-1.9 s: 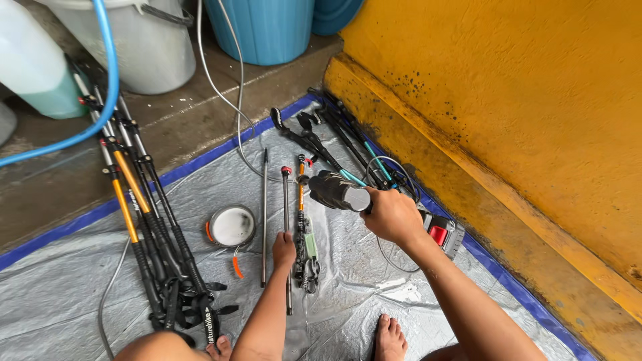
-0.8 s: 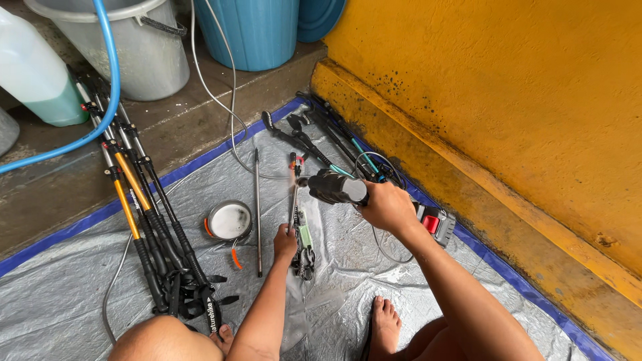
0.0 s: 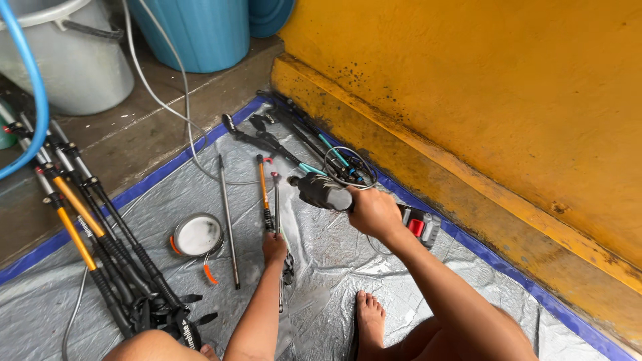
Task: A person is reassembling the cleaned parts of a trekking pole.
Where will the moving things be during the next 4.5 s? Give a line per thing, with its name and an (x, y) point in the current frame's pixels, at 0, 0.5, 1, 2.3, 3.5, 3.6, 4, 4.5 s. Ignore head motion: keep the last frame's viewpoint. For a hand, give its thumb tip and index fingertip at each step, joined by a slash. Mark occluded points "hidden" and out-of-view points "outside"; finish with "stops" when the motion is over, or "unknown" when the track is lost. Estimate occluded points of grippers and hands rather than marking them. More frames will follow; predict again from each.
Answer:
black cordless pressure washer gun: (339, 199) (344, 198) (350, 195) (346, 207) (352, 216) (352, 216) (353, 218) (350, 212)
silver pole section with red clamp: (278, 233) (284, 230) (283, 216) (273, 216) (269, 207) (269, 209) (270, 209) (273, 215)
right hand: (350, 213)/(346, 196) (358, 213)/(355, 199) (359, 211)/(359, 197) (352, 225)/(362, 215) (355, 234)/(368, 222) (356, 234)/(368, 222) (359, 237)/(371, 225) (353, 231)/(369, 220)

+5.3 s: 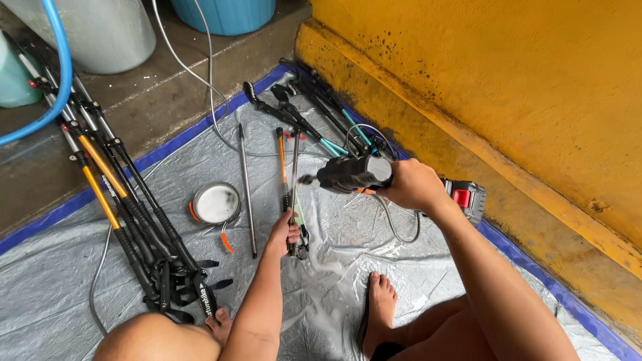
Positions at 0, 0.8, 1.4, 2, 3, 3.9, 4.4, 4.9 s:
black cordless pressure washer gun: (373, 173) (380, 157) (378, 150) (354, 146) (367, 144) (362, 145) (355, 156) (356, 154)
silver pole section with red clamp: (294, 191) (296, 194) (273, 182) (269, 186) (276, 192) (260, 189) (252, 179) (252, 182)
left hand: (290, 206)/(297, 216) (297, 219)/(293, 219) (273, 214)/(274, 214) (268, 218)/(269, 217) (275, 229)/(271, 221) (266, 232)/(260, 225) (260, 217)/(253, 205) (264, 220)/(259, 210)
right hand: (372, 194)/(387, 183) (380, 181)/(394, 169) (378, 175)/(391, 164) (354, 169)/(367, 159) (366, 167)/(379, 158) (362, 169)/(376, 158) (354, 179)/(368, 169) (355, 176)/(369, 166)

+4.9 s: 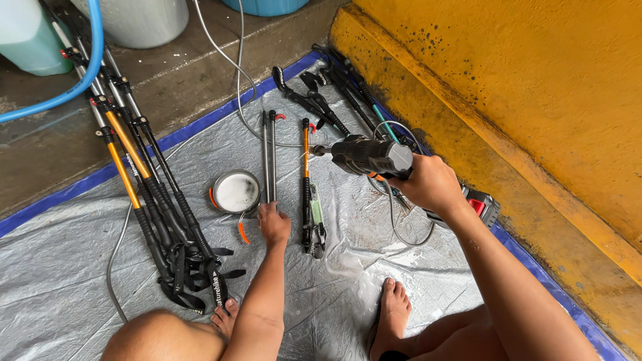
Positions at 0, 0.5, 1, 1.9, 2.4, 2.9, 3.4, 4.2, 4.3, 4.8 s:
black cordless pressure washer gun: (391, 160) (395, 174) (405, 162) (407, 156) (411, 156) (405, 161) (402, 160) (400, 168) (400, 171) (402, 178)
orange pole section with black grip and strap: (306, 182) (305, 183) (298, 187) (298, 208) (303, 211) (298, 215) (298, 211) (297, 202) (297, 194) (300, 173)
left hand: (282, 213)/(277, 203) (311, 213)/(301, 207) (309, 208)/(301, 206) (303, 217)/(295, 215) (308, 217)/(300, 219) (305, 219)/(294, 220) (300, 221)/(292, 215) (303, 210)/(292, 205) (302, 200)/(294, 195) (299, 171)/(301, 170)
right hand: (389, 185)/(404, 175) (394, 194)/(411, 185) (405, 184)/(419, 176) (404, 183)/(420, 172) (408, 182)/(423, 172) (406, 185)/(420, 174) (401, 185)/(415, 174) (400, 194)/(414, 182) (401, 196)/(415, 183) (404, 203)/(419, 189)

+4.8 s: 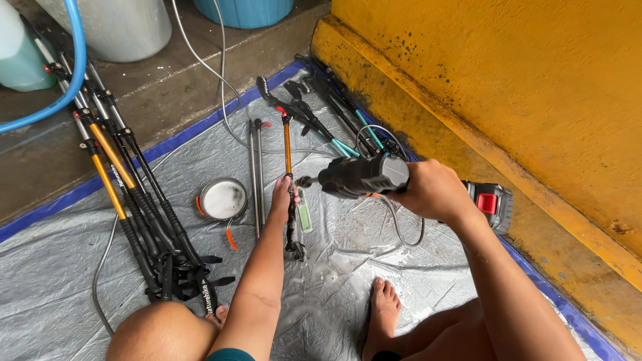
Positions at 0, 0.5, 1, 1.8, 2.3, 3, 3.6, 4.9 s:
black cordless pressure washer gun: (384, 174) (390, 183) (390, 186) (382, 185) (362, 200) (362, 200) (374, 199) (382, 198)
orange pole section with black grip and strap: (289, 178) (291, 181) (290, 181) (293, 185) (297, 182) (290, 172) (290, 170) (279, 167)
left hand: (288, 176)/(290, 175) (292, 182)/(290, 180) (298, 187)/(291, 178) (292, 188)/(294, 188) (305, 191)/(307, 196) (300, 200)/(295, 200) (291, 200)/(288, 206) (274, 201)/(287, 207)
right hand: (387, 198)/(401, 184) (394, 204)/(408, 190) (395, 206)/(407, 193) (384, 208)/(399, 195) (375, 215)/(377, 202) (380, 214)/(381, 205) (384, 219)/(391, 206) (384, 218)/(399, 202)

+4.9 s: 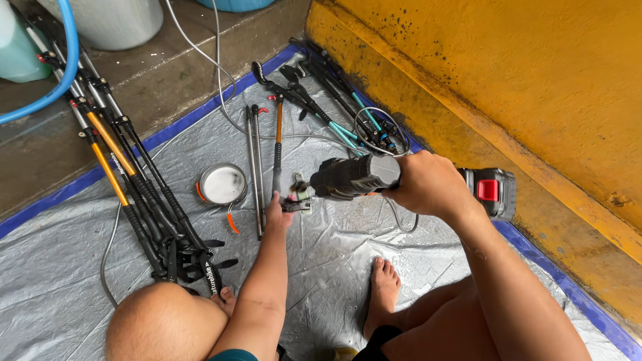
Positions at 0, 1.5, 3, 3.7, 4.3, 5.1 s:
black cordless pressure washer gun: (377, 173) (356, 162) (363, 175) (371, 173) (355, 168) (359, 130)
orange pole section with black grip and strap: (278, 153) (283, 153) (283, 157) (280, 152) (285, 150) (291, 177)
left hand: (274, 187)/(287, 192) (282, 194)/(288, 209) (282, 198)/(284, 214) (270, 200)/(276, 204) (285, 193)/(296, 197) (299, 201)/(302, 216)
right hand: (379, 193)/(394, 178) (370, 177)/(372, 169) (369, 195)/(384, 177) (373, 196)/(388, 176) (360, 189)/(371, 172) (368, 150)/(376, 134)

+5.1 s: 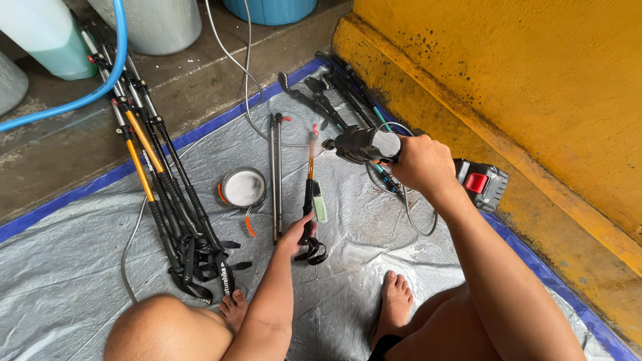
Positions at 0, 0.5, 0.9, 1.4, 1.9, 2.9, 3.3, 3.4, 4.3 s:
black cordless pressure washer gun: (382, 146) (383, 140) (384, 136) (379, 139) (370, 139) (365, 131) (371, 129) (376, 128) (371, 158)
orange pole section with black grip and strap: (309, 187) (309, 193) (303, 191) (294, 196) (294, 193) (288, 194) (290, 182) (292, 180) (292, 167)
left hand: (315, 211)/(316, 226) (318, 223)/(308, 221) (305, 215)/(303, 220) (296, 221)/(291, 226) (295, 211)/(299, 219) (290, 211)/(296, 216) (296, 203)/(293, 203) (298, 205)/(291, 199) (340, 162)/(341, 163)
right hand: (389, 166)/(398, 151) (388, 163)/(401, 149) (386, 164)/(404, 149) (381, 163)/(396, 149) (368, 166)/(386, 150) (365, 157)/(381, 145) (370, 154)/(386, 144) (372, 154)/(389, 144) (361, 174)/(370, 148)

